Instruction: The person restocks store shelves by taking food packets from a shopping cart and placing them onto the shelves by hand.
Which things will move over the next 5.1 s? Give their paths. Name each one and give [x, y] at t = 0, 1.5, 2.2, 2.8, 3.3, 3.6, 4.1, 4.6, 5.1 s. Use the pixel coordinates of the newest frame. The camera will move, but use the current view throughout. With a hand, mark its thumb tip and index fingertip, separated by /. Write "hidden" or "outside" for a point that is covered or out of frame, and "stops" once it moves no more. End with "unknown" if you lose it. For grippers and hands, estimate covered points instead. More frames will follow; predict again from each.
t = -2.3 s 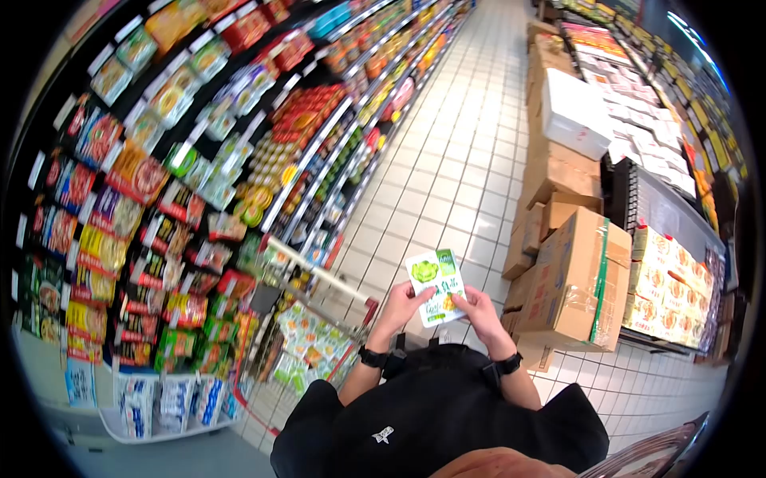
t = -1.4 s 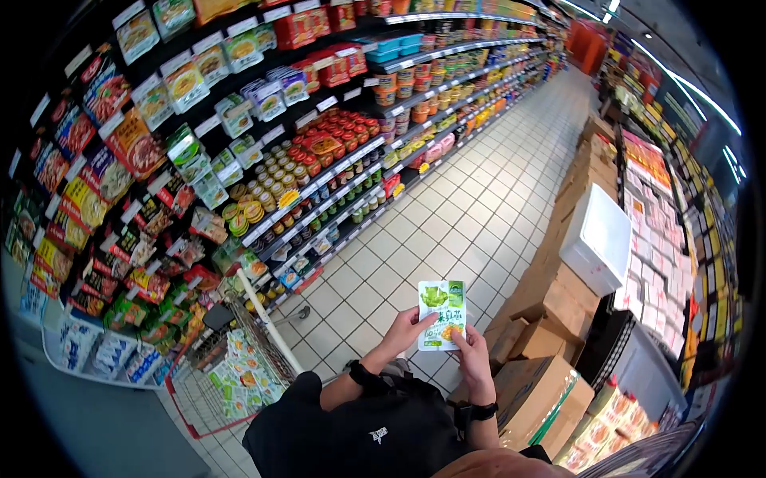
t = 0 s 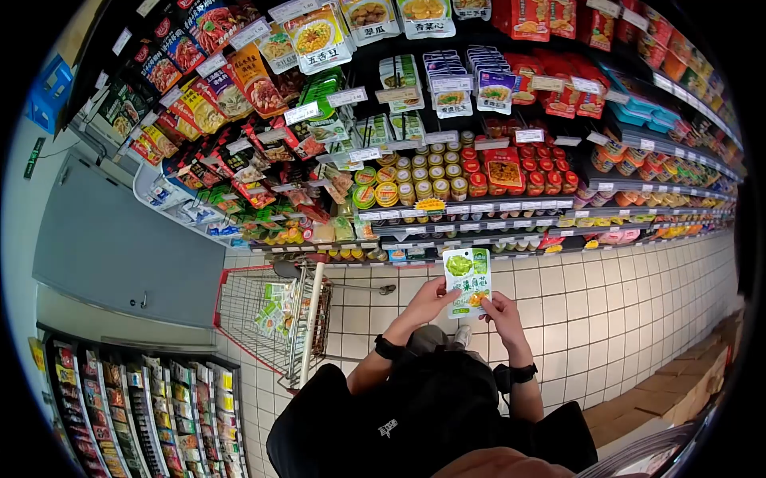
green and white pickled vegetable packet: [468, 282] [412, 166] [409, 160] [408, 142] [405, 132] stops
left hand: [459, 292]/[461, 285] [400, 174]/[400, 171] [396, 165]/[397, 162] [399, 160]/[392, 143] [392, 166]/[390, 161] [385, 180]/[387, 175] [377, 185]/[383, 184] [374, 219]/[377, 213] [377, 279]/[381, 275]
right hand: [484, 300]/[479, 300] [427, 179]/[425, 178] [424, 172]/[422, 172] [423, 154]/[429, 154] [422, 150]/[425, 150] [424, 171]/[422, 171] [423, 172]/[418, 175] [421, 198]/[415, 202] [431, 262]/[424, 263]

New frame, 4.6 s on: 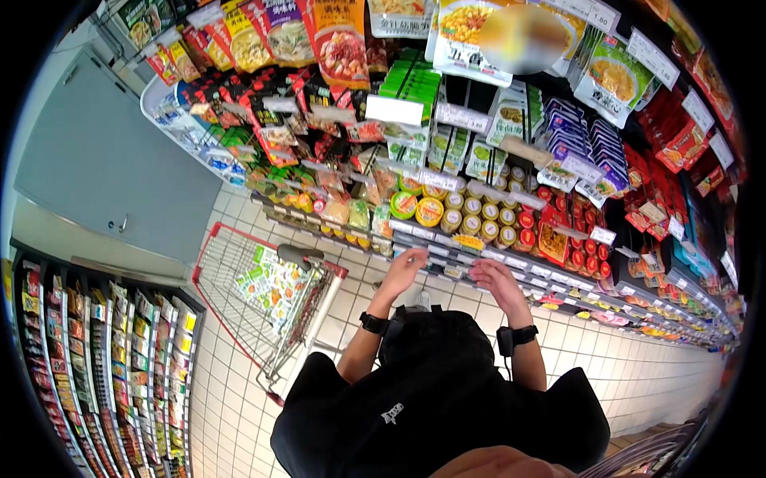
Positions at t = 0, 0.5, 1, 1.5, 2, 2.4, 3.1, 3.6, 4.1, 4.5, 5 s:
left hand: [422, 260]/[426, 252] [404, 328]/[409, 323] [382, 376]/[389, 372] [319, 398]/[324, 393] [234, 419]/[239, 415] [210, 424]/[215, 421] [183, 387]/[188, 385] [183, 320]/[190, 320] [253, 296]/[255, 301] [272, 309]/[265, 312] [283, 314]/[282, 315]
right hand: [485, 264]/[476, 264] [468, 335]/[460, 332] [455, 383]/[446, 379] [388, 390]/[381, 388] [266, 410]/[262, 409] [233, 413]/[232, 413] [203, 366]/[201, 365] [217, 321]/[215, 317] [274, 318]/[272, 315] [274, 334]/[273, 330] [269, 339]/[268, 336]

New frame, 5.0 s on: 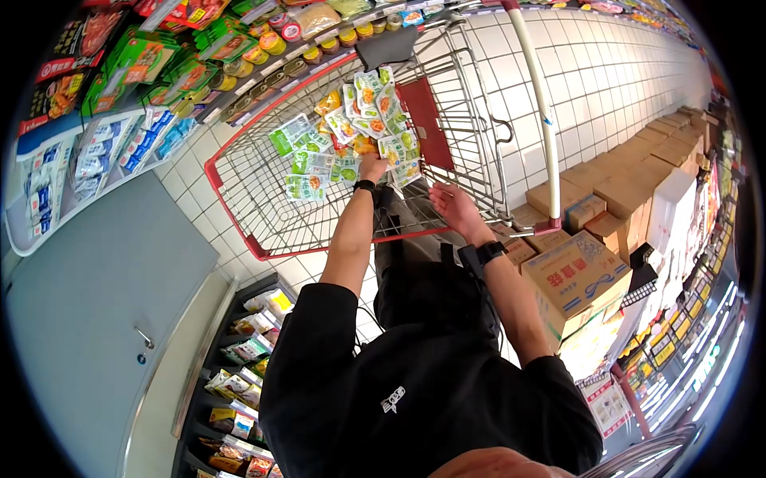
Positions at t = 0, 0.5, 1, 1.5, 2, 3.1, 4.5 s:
green and white pickled vegetable packet: [399, 148] [396, 159] [432, 158] [491, 222] [504, 298] [628, 250] [652, 59]
left hand: [387, 160]/[384, 163] [393, 169]/[395, 168] [434, 198]/[431, 187] [474, 231]/[469, 210] [500, 299]/[497, 279] [642, 243]/[638, 236] [660, 49]/[653, 42]
right hand: [444, 185]/[435, 186] [432, 185]/[422, 188] [452, 162]/[440, 155] [520, 231]/[507, 207] [530, 302]/[518, 283] [641, 248]/[635, 240] [658, 51]/[650, 43]

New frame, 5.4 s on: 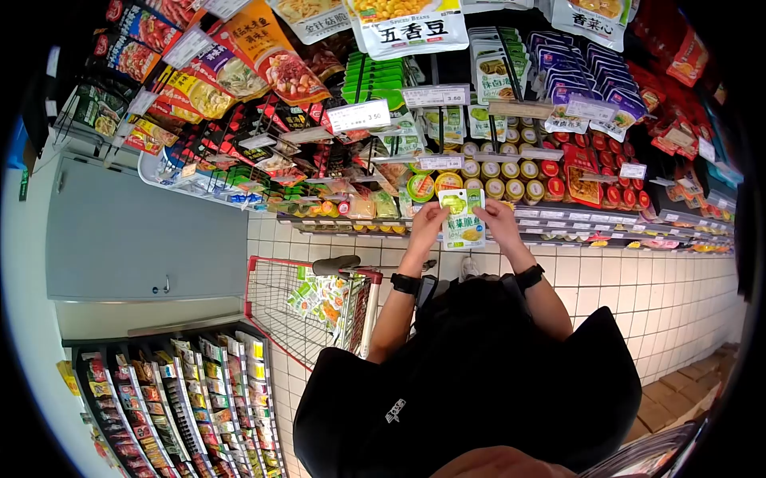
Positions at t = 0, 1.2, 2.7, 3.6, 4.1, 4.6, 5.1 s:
green and white pickled vegetable packet: [462, 217] [447, 174] [448, 141] [448, 129] stops
left hand: [446, 209]/[446, 207] [436, 194]/[431, 178] [420, 204]/[420, 190] [423, 238]/[424, 223] [368, 332]/[370, 322] [368, 386]/[373, 379] [393, 416]/[397, 408]
right hand: [475, 211]/[472, 207] [462, 165]/[457, 167] [457, 130]/[457, 129] [501, 218]/[492, 218] [421, 308]/[415, 307] [405, 376]/[400, 373] [429, 409]/[422, 404]

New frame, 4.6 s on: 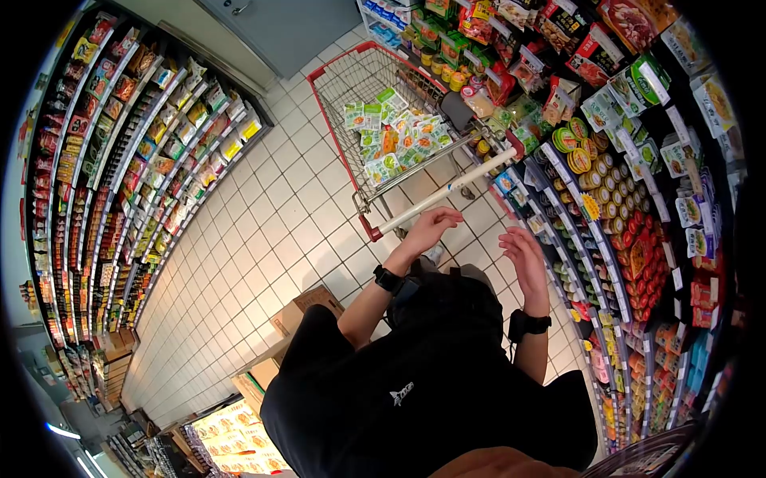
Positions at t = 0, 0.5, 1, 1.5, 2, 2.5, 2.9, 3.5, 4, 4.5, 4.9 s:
left hand: [452, 219]/[461, 217] [450, 269]/[458, 265] [395, 300]/[405, 291] [307, 269]/[318, 261] [245, 246]/[253, 242] [242, 187]/[252, 185] [291, 123]/[302, 126] [378, 131]/[376, 139] [383, 152]/[379, 157] [383, 169]/[377, 170] [385, 166]/[381, 164]
right hand: [518, 235]/[509, 230] [514, 285]/[505, 276] [478, 307]/[470, 300] [372, 261]/[364, 257] [304, 210]/[300, 209] [347, 136]/[343, 136] [381, 124]/[378, 124] [393, 148]/[388, 149] [389, 159]/[385, 160] [395, 166]/[391, 168] [395, 169]/[391, 171]

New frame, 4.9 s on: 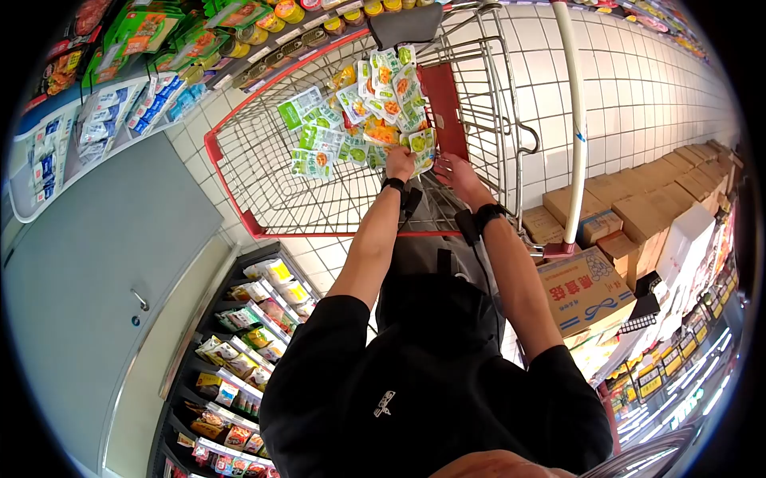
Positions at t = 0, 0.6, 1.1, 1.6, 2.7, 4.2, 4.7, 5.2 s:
green and white pickled vegetable packet: [420, 151] [415, 158] [470, 229] [464, 326] [564, 350] [714, 161] [702, 85] hidden
left hand: [414, 150]/[407, 154] [403, 164]/[403, 157] [440, 237]/[439, 240] [439, 334]/[431, 327] [553, 351]/[551, 343] [714, 168]/[708, 159] [701, 95]/[693, 77] unknown
right hand: [446, 153]/[438, 155] [435, 146]/[431, 145] [502, 224]/[496, 205] [499, 330]/[495, 310] [574, 361]/[577, 349] [723, 173]/[721, 166] unknown

